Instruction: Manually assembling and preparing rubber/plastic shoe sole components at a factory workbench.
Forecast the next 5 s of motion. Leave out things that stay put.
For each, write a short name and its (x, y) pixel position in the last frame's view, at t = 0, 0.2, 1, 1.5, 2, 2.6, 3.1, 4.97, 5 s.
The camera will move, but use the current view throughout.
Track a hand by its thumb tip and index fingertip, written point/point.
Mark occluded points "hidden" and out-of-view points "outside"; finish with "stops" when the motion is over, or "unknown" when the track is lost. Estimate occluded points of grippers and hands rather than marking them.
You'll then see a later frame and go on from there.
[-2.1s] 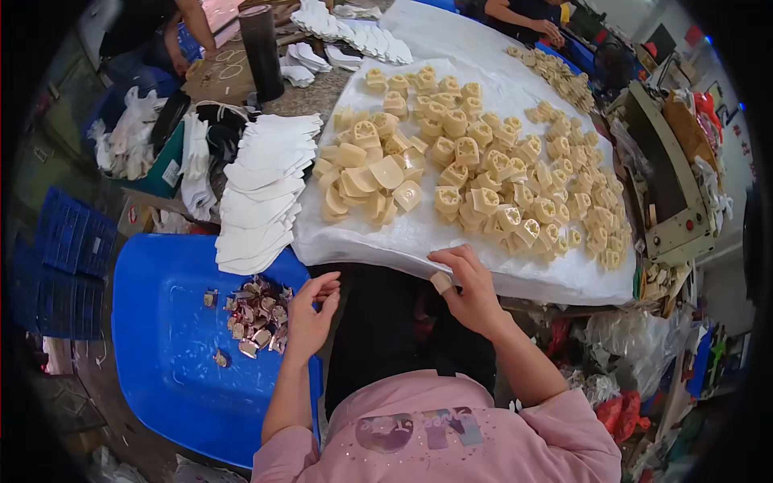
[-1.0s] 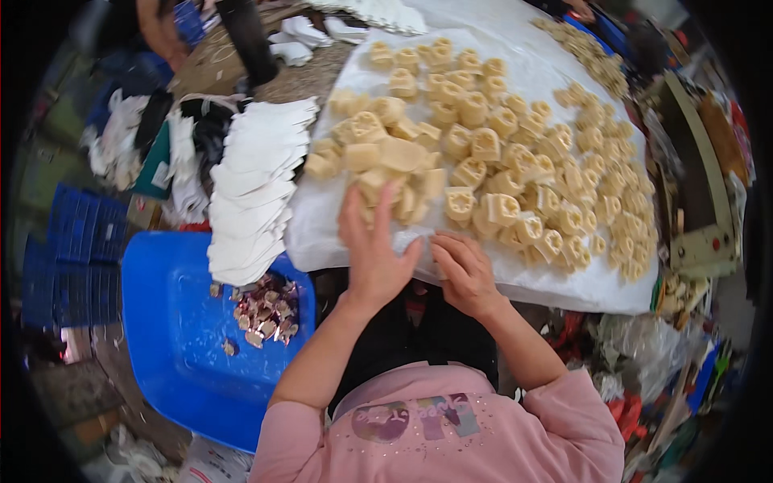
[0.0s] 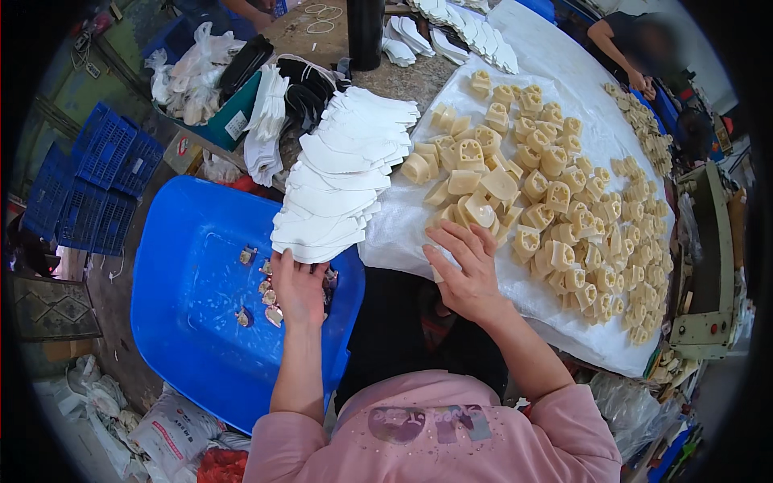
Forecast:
white-backed metallic pink strip: hidden hidden hidden hidden (378, 187) (418, 273) (422, 253) (469, 292) (470, 291)
beige plastic shoe heel: (506, 220) (506, 220) (506, 220) (506, 220) (506, 220) (506, 220) (506, 220) (490, 314) (491, 314)
left hand: (297, 250)/(291, 234) (305, 244)/(293, 226) (290, 270)/(273, 256) (375, 233)/(379, 214) (374, 242)/(381, 222) (424, 292)/(438, 276) (414, 257)/(442, 252) (458, 301)/(480, 282) (459, 301)/(481, 281)
right hand: (445, 267)/(428, 248) (452, 262)/(437, 240) (436, 243)/(428, 222) (399, 176)/(382, 167) (389, 179)/(376, 170) (473, 296)/(458, 288) (492, 253)/(503, 225) (494, 312)/(515, 305) (494, 312)/(515, 305)

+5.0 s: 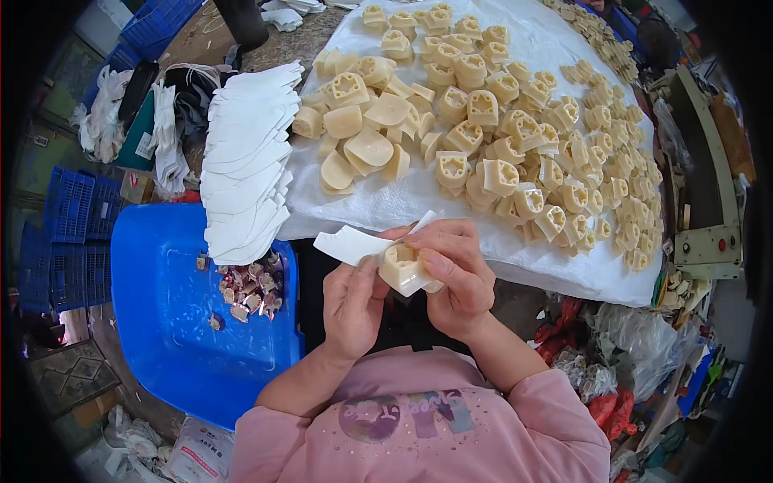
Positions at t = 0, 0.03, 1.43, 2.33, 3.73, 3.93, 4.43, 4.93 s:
white-backed metallic pink strip: (368, 246) (370, 246) (383, 243) (398, 273) (406, 262) (409, 278) (409, 269) (410, 262)
beige plastic shoe heel: (405, 268) (406, 268) (390, 248) (401, 275) (409, 267) (411, 282) (414, 276) (414, 271)
left hand: (361, 260)/(392, 230) (363, 259)/(393, 230) (378, 269)/(379, 239) (395, 273)/(387, 275) (393, 278)/(389, 280) (401, 287)/(387, 292) (401, 279)/(390, 269) (404, 266)/(399, 261)
right hand: (412, 265)/(419, 253) (413, 265)/(420, 253) (408, 269)/(405, 262) (412, 291)/(405, 286) (426, 282)/(412, 268) (431, 274)/(415, 254) (414, 247)/(406, 220) (416, 268)/(417, 254)

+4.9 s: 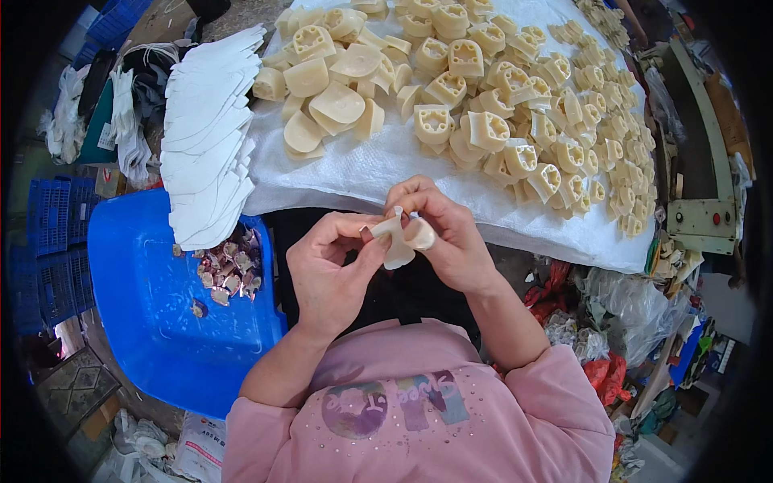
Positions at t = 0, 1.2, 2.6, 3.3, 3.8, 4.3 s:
white-backed metallic pink strip: (389, 229) (379, 241) (378, 261) (346, 233) (363, 246) (352, 236)
beige plastic shoe heel: (394, 240) (387, 258) (386, 264) (359, 244) (375, 262) (362, 255)
left hand: (382, 235)/(376, 230) (363, 247)/(371, 198) (389, 282)/(378, 214) (297, 247)/(338, 176) (365, 276)/(354, 190) (325, 256)/(340, 186)
right hand: (397, 236)/(397, 220) (406, 224)/(380, 225) (395, 244)/(381, 235) (405, 225)/(390, 195) (373, 243)/(391, 244) (385, 258)/(384, 234)

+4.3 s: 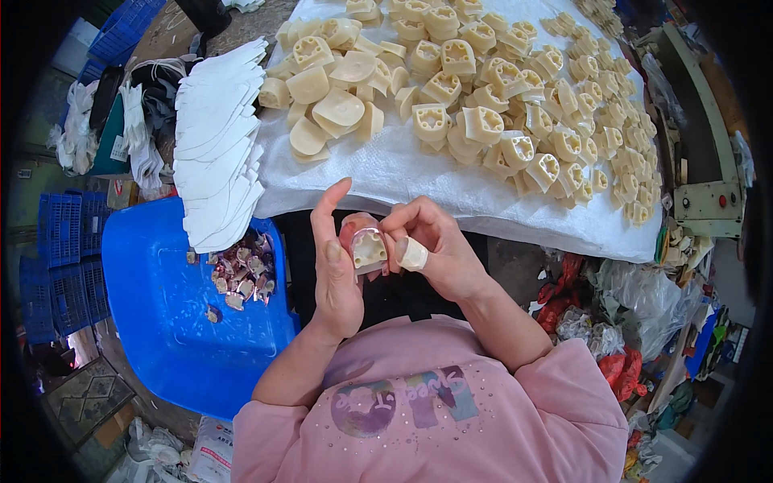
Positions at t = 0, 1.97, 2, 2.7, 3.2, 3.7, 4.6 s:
white-backed metallic pink strip: (358, 229) (388, 220) (388, 220) (378, 232) (308, 242) (205, 279) hidden
beige plastic shoe heel: (367, 248) (385, 240) (385, 241) (379, 237) (309, 246) (205, 279) hidden
left hand: (331, 247)/(345, 185) (403, 241)/(373, 224) (404, 241)/(373, 224) (376, 264)/(381, 244) (308, 258)/(295, 241) (210, 248)/(197, 230) (253, 174)/(244, 137)
right hand: (389, 250)/(389, 228) (402, 217)/(377, 217) (404, 216)/(377, 217) (376, 247)/(374, 221) (345, 221)/(333, 190) (280, 124)/(253, 118) (257, 85)/(247, 91)

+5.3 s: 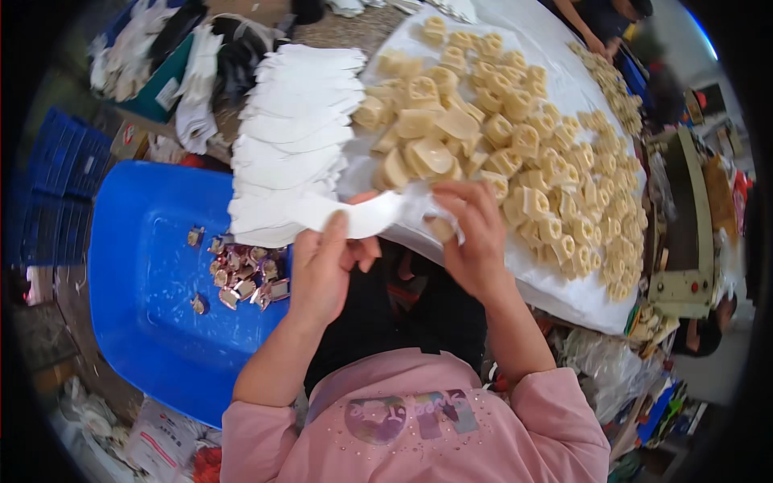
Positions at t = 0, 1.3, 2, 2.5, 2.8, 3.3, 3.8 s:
white-backed metallic pink strip: (348, 217) (387, 238) (406, 258) (411, 248) (415, 254) (431, 258) (435, 276)
beige plastic shoe heel: (451, 173) (480, 259) (447, 276) (445, 262) (435, 255) (440, 263) (442, 280)
left hand: (341, 212)/(376, 202) (387, 237)/(402, 225) (413, 260)/(436, 238) (403, 253)/(412, 234) (406, 262)/(408, 249) (417, 267)/(422, 247) (434, 275)/(424, 277)
right hand: (433, 221)/(437, 199) (473, 262)/(489, 239) (445, 273)/(465, 268) (443, 266)/(455, 260) (446, 278)/(444, 269) (447, 270)/(450, 264) (438, 297)/(439, 291)

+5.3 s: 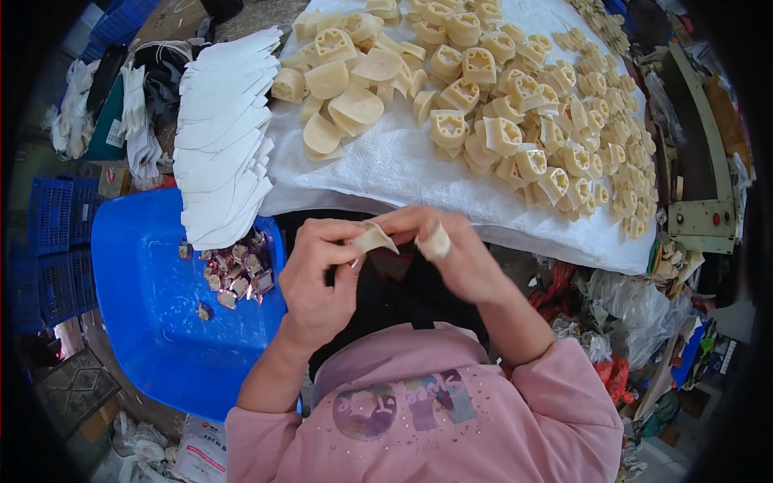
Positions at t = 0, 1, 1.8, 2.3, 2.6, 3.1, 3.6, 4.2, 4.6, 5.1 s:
white-backed metallic pink strip: (370, 234) (384, 220) (390, 239) (379, 246) (396, 271) (363, 243) (355, 227) (383, 254) (395, 261) (396, 217)
beige plastic shoe heel: (376, 239) (390, 234) (407, 229) (391, 256) (403, 276) (380, 249) (370, 235) (387, 239) (393, 245) (390, 238)
left hand: (362, 254)/(357, 253) (379, 230)/(369, 222) (378, 276)/(382, 221) (366, 242)/(376, 189) (387, 272)/(377, 198) (366, 242)/(370, 202) (297, 240)/(351, 172) (391, 254)/(375, 213) (396, 254)/(383, 218) (415, 243)/(378, 221)
right hand: (401, 234)/(382, 222) (397, 224)/(394, 208) (403, 246)/(403, 185) (396, 240)/(377, 217) (386, 248)/(380, 256) (385, 251)/(361, 221) (411, 213)/(385, 181) (402, 196)/(395, 220) (400, 213)/(395, 216) (427, 205)/(387, 209)

